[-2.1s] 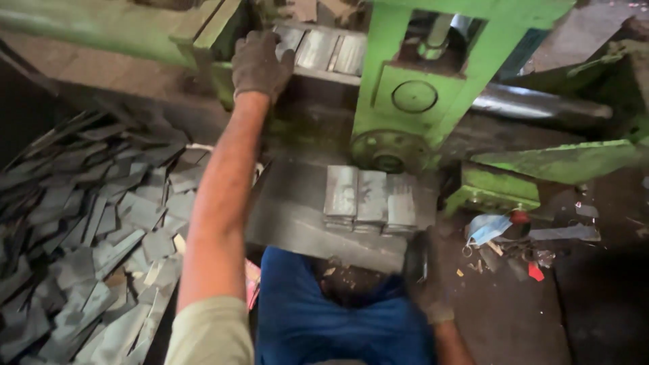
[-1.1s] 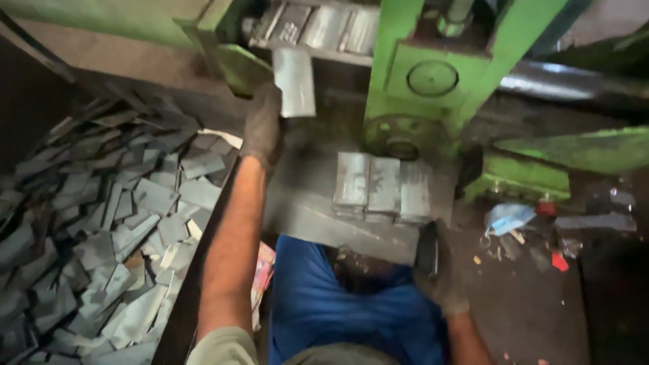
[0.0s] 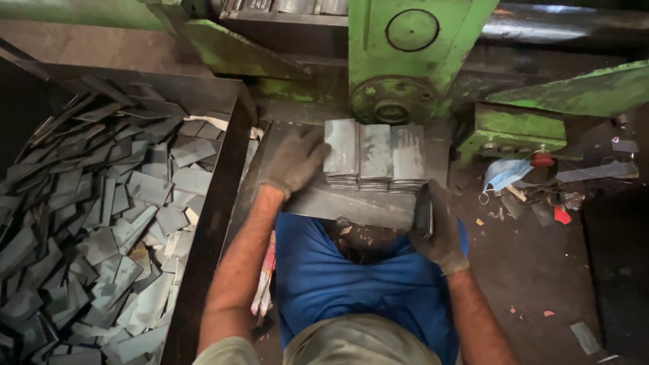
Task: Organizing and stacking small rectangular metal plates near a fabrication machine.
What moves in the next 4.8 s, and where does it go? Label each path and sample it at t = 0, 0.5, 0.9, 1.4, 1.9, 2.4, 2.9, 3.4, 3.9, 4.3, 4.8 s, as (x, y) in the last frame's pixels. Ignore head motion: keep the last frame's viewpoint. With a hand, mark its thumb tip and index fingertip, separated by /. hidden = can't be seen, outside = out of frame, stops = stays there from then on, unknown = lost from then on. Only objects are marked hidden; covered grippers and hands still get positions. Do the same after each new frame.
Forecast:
streaked grey metal plate: (296, 5) (296, 5) outside outside outside outside (373, 135) (381, 149) (381, 152) (371, 151) (371, 151)
left hand: (327, 148)/(320, 133) (327, 112)/(342, 103) (328, 120)/(339, 103) (310, 111)/(319, 95) outside outside (367, 146)/(359, 133) (382, 185)/(398, 109) (385, 192)/(399, 115) (373, 126)/(379, 90) outside
right hand: (415, 226)/(434, 184) (413, 217)/(429, 182) (413, 223)/(431, 179) (412, 220)/(429, 182) (416, 218)/(429, 181) (411, 226)/(427, 181) (408, 222)/(428, 180) (405, 224)/(430, 182) (405, 228)/(426, 182) stops

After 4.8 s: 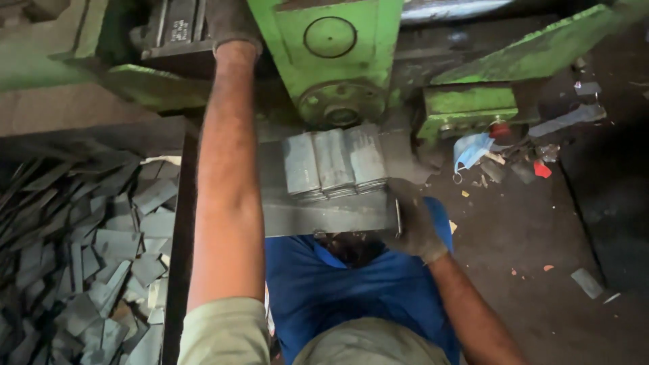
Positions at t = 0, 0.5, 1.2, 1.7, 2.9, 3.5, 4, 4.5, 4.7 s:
stamped grey metal plate: hidden hidden (361, 138) (362, 157) (367, 157) (363, 150) stops
small bunch of dark metal plates: (393, 216) (395, 220) (392, 220) (393, 222) (395, 218) (324, 254) (277, 234) (147, 11) (162, 9)
left hand: (249, 5)/(245, 8) outside/(217, 3) (357, 146)/(347, 140) (360, 164)/(343, 153) (376, 197)/(375, 132) (323, 261)/(341, 244) (264, 225)/(268, 199) (252, 197)/(244, 189) (246, 197)/(239, 190)
right hand: (380, 232)/(392, 186) (383, 235)/(393, 189) (372, 242)/(390, 187) (374, 244)/(393, 189) (374, 243)/(391, 191) (322, 308)/(297, 258) (268, 262)/(236, 200) (164, 65)/outside (172, 64)/outside

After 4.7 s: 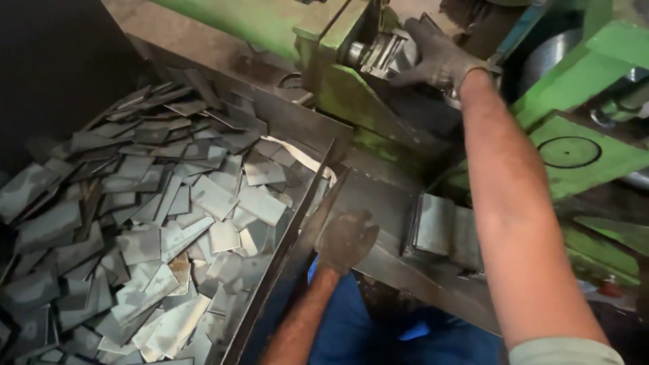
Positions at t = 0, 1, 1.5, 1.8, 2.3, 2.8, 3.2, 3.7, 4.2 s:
small bunch of dark metal plates: (418, 43) (429, 47) (454, 63) (459, 78) hidden hidden hidden hidden hidden
right hand: (391, 85)/(405, 15) (417, 84)/(432, 15) (435, 77)/(441, 40) (443, 81)/(446, 57) (456, 82)/(455, 78) (399, 60)/(404, 29) (386, 63)/(386, 42) (366, 227)/(351, 188) (533, 287)/(563, 282)

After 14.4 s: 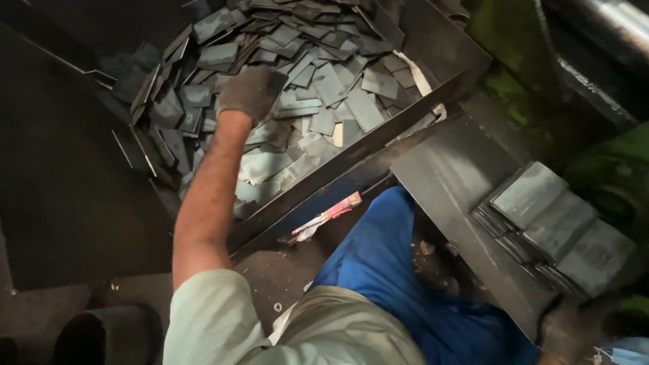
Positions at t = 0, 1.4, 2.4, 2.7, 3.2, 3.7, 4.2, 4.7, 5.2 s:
dark rectangular metal plate: hidden outside outside outside outside outside (634, 279) (628, 277) (633, 273)
small bunch of grey metal plates: (272, 87) (523, 327) (495, 228) (474, 169) (477, 172) (469, 169) (465, 170) stops
left hand: (281, 84)/(271, 79) (513, 265)/(553, 315) (485, 237)/(503, 222) (474, 179)/(494, 139) (471, 184)/(487, 150) (466, 181)/(480, 149) (461, 181)/(474, 151) stops
right hand: (580, 288)/(622, 300) (501, 347)/(581, 333) outside outside outside outside (630, 306)/outside (581, 304)/outside outside

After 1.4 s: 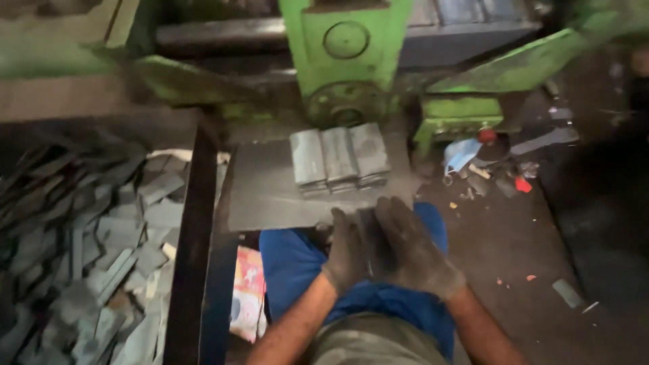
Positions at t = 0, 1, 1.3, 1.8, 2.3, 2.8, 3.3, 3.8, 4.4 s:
dark rectangular metal plate: (498, 8) (498, 8) (486, 11) (458, 59) (430, 107) (363, 164) stops
small bunch of grey metal plates: (372, 241) (304, 209) (252, 196) (261, 192) (256, 196) stops
left hand: (334, 216)/(377, 214) (306, 222)/(305, 200) (262, 199)/(238, 171) (268, 201)/(248, 176) (264, 202)/(245, 180) (263, 205)/(244, 184) (266, 204)/(243, 181) (265, 207)/(244, 182) (265, 203)/(248, 185)
right hand: (377, 267)/(381, 214) (422, 189)/(427, 143) (493, 21)/(505, 6) (519, 15)/(534, 4) (458, 125)/(451, 113) (374, 178)/(384, 152) (366, 201)/(349, 132) (401, 130)/(412, 96) (477, 21)/(501, 12)

